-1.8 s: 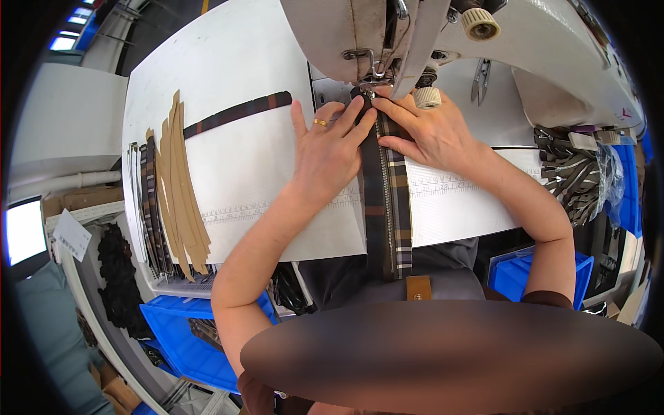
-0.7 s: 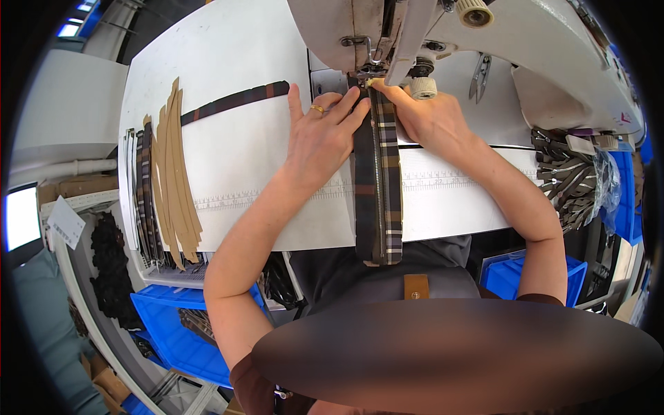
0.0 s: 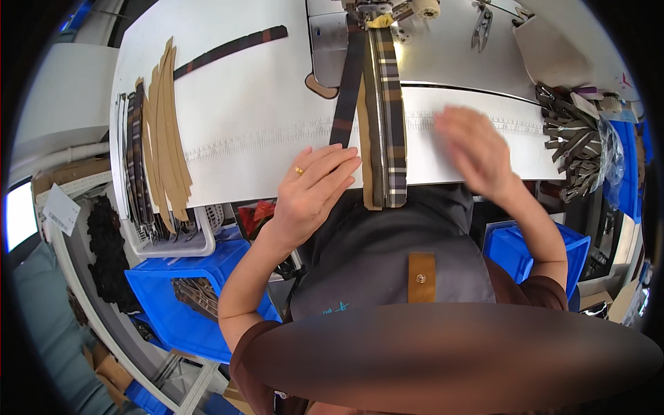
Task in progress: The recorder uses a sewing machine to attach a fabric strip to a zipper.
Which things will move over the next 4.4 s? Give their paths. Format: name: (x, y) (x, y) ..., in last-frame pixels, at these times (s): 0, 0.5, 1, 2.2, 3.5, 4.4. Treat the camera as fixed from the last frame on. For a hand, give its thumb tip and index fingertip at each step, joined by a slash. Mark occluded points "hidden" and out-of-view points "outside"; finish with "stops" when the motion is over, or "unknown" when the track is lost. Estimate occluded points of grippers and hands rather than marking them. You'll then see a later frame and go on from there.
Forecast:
dark fabric strip with red stripes: (347, 104) (350, 112) (354, 113) (370, 114) (370, 115) (368, 106)
left hand: (348, 180)/(356, 162) (359, 179)/(373, 164) (338, 184)/(354, 165) (373, 182)/(378, 170) (359, 76)/(358, 54) (368, 82)/(360, 48)
right hand: (453, 145)/(440, 123) (398, 199)/(387, 186) (400, 202)/(385, 189) (403, 191)/(385, 174) (400, 206)/(387, 185) (401, 193)/(385, 174)

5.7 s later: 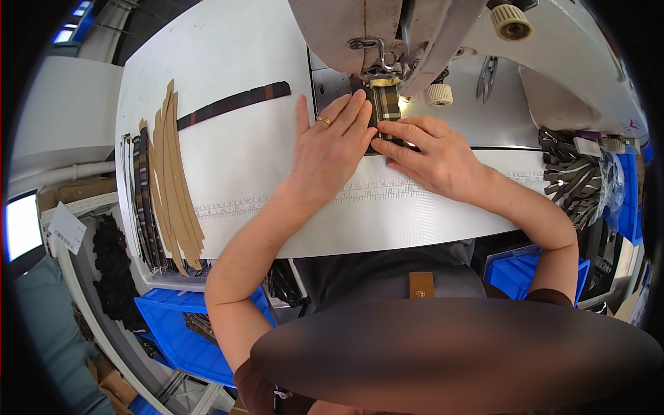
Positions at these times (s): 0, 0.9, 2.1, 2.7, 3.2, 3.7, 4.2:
zipper with plaid and tan strips sewn on: (382, 107) (375, 96) hidden (253, 33) (171, 288) (187, 331) (194, 346)
left hand: (367, 134)/(365, 103) (357, 123)/(367, 108) (299, 32)/(299, 23) (197, 18)/(206, 5) (171, 228)/(184, 212) (182, 331)/(183, 324) (180, 290)/(166, 283)
right hand: (395, 163)/(380, 142) (399, 125)/(388, 109) (419, 110)/(402, 92) (425, 106)/(414, 91) (404, 78)/(394, 76) (283, 205)/(275, 199) (173, 160)/(170, 160)

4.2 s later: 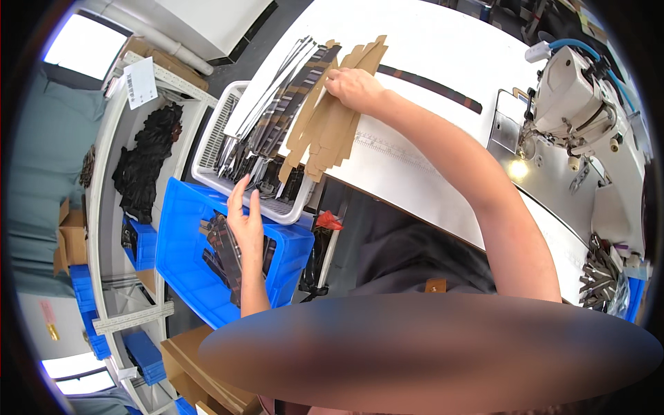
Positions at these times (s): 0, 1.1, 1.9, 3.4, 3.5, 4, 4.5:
tan fabric strip: (322, 114) (467, 196) (466, 199) (488, 204) (487, 204) (486, 206) (491, 201)
dark olive zipper: hidden hidden (577, 252) (514, 212) (514, 211) (507, 198) (504, 201)
left hand: (255, 192)/(246, 177) (484, 163)/(490, 133) (481, 159)/(490, 133) (502, 172)/(512, 148) (501, 171)/(508, 147) (495, 162)/(503, 148) (501, 159)/(510, 145)
right hand: (340, 88)/(335, 87) (599, 267)/(604, 261) (584, 265)/(589, 259) (531, 187)/(532, 172) (532, 187)/(533, 171) (519, 179)/(521, 166) (515, 176)/(518, 166)

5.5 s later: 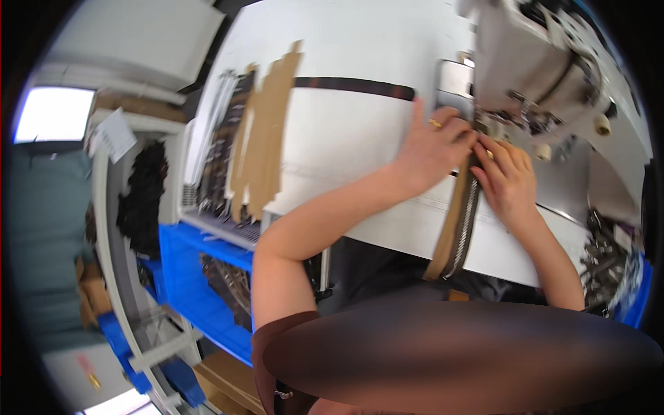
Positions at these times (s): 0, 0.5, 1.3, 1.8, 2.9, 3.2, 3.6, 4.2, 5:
tan fabric strip: (452, 213) (457, 207) (463, 198) (464, 199) (457, 206) (457, 211) (450, 202) (452, 213) (457, 208)
dark olive zipper: (468, 215) (471, 209) (476, 200) (477, 202) (472, 208) (472, 213) (466, 205) stops
plaid fabric strip: hidden hidden hidden hidden (227, 132) (238, 150) (348, 251) (443, 204) (450, 200)
left hand: (461, 150)/(470, 134) (257, 112)/(257, 109) (227, 120)/(216, 116) (240, 116)/(232, 110) (244, 92)/(243, 92) (292, 135)/(289, 133) (335, 241)/(359, 217) (449, 147)/(478, 130) (452, 152)/(468, 140)

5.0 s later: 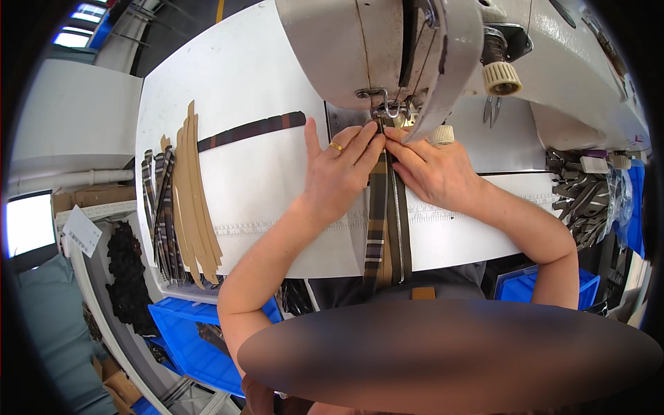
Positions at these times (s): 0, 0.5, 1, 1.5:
left hand: (365, 156)/(376, 138) (368, 154)/(375, 134) (380, 156)/(383, 133) (380, 157)/(380, 129)
right hand: (400, 165)/(393, 144) (399, 166)/(394, 145) (398, 164)/(399, 137) (400, 160)/(402, 134)

